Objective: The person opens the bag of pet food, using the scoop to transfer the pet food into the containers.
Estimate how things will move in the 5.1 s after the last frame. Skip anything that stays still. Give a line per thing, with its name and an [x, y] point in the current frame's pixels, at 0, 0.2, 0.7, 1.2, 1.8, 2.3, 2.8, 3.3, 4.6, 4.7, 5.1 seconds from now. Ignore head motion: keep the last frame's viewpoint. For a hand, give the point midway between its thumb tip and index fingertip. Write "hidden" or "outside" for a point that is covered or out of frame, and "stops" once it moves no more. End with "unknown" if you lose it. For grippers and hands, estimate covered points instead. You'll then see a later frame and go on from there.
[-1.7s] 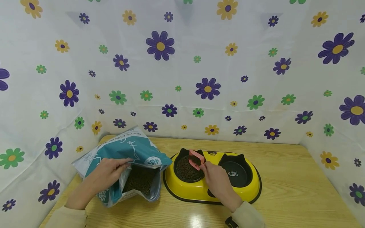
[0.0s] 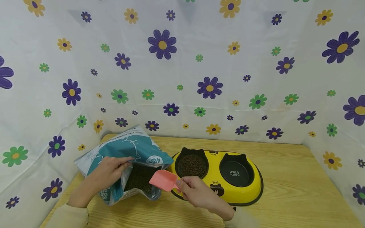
pink plastic scoop: [165, 181] [158, 185] [150, 186] [148, 184] [145, 184] [147, 182] [149, 182] [156, 184] [201, 164] stops
right hand: [171, 183] [162, 186] [153, 186] [150, 183] [146, 183] [149, 185] [153, 188] [160, 190] [199, 170] stops

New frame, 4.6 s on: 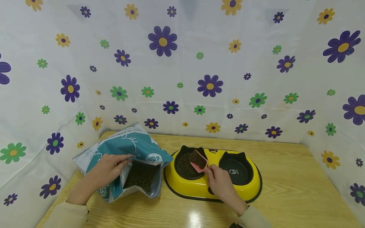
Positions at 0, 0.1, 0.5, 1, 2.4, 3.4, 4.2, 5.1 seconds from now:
pink plastic scoop: [200, 163] [200, 163] [198, 164] [204, 158] [188, 171] [158, 183] [149, 183] [147, 183]
right hand: [198, 168] [198, 168] [197, 170] [203, 167] [191, 176] [163, 184] [152, 181] [151, 183]

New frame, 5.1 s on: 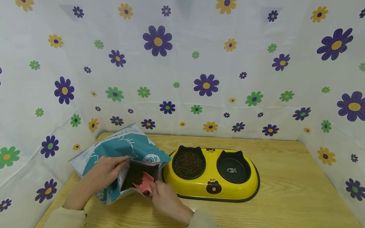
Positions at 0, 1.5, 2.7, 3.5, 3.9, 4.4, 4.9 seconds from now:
pink plastic scoop: [145, 184] [149, 182] [207, 171] [237, 164] [238, 166] [238, 166] [242, 166]
right hand: [148, 184] [152, 189] [205, 179] [232, 172] [235, 174] [235, 176] [238, 176]

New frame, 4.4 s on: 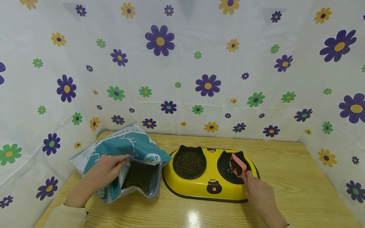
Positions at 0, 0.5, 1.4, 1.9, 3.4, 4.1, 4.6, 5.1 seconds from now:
pink plastic scoop: [239, 167] [242, 166] [226, 169] [187, 180] [149, 183] [145, 183] [145, 184] [148, 179]
right hand: [236, 176] [238, 176] [224, 175] [189, 183] [151, 186] [148, 185] [148, 184] [153, 183]

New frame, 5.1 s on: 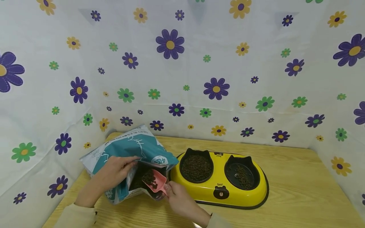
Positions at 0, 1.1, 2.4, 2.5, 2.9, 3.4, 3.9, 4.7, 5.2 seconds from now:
pink plastic scoop: [156, 181] [161, 180] [239, 173] [243, 173] [251, 174] [253, 175] [252, 175] [256, 173] [250, 172]
right hand: [160, 185] [168, 186] [237, 181] [240, 180] [248, 181] [250, 182] [250, 183] [253, 182] [248, 179]

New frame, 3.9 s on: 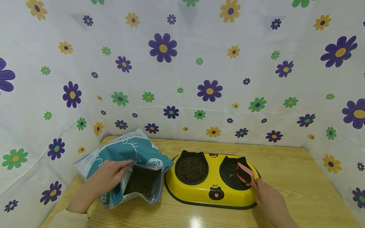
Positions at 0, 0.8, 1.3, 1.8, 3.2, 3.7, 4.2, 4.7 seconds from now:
pink plastic scoop: [246, 175] [250, 173] [244, 173] [219, 178] [156, 189] [150, 188] stops
right hand: [244, 183] [248, 182] [242, 179] [219, 184] [159, 190] [153, 187] stops

